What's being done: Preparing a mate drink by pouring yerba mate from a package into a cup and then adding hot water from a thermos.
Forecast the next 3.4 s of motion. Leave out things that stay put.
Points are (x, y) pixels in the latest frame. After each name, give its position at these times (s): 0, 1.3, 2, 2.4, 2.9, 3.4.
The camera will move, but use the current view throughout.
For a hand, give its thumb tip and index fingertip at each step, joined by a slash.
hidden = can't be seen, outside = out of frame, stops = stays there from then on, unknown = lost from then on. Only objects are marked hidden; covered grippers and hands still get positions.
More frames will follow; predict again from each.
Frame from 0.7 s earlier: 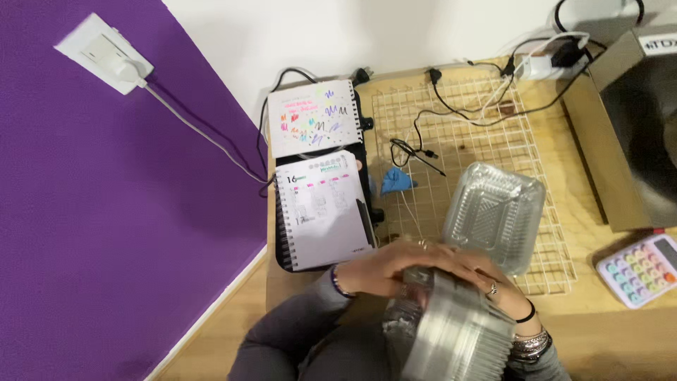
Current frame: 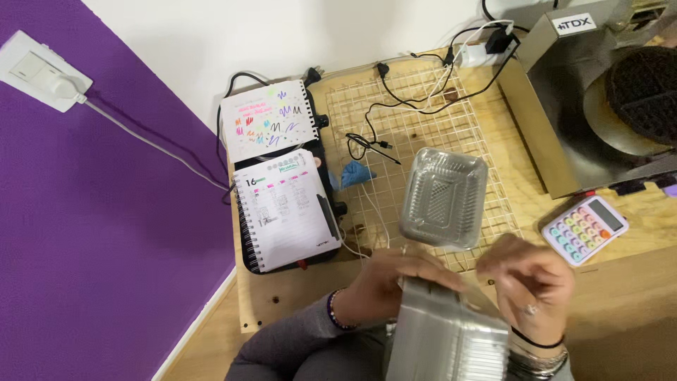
stack of clear plastic containers: (446, 337) (477, 335) (506, 360) (518, 364) (416, 300) (437, 306)
single clear plastic container: hidden hidden hidden hidden (546, 218) (457, 200)
left hand: (449, 307)/(456, 286) (473, 314)/(484, 302) (500, 337)/(508, 335) (510, 353)/(515, 336) (409, 302)/(407, 268) (427, 289)/(433, 283)
right hand: (494, 274)/(502, 264) (508, 321)/(514, 315) (537, 368)/(525, 356) outside/(548, 371) (573, 288)/(587, 280) (466, 254)/(470, 247)

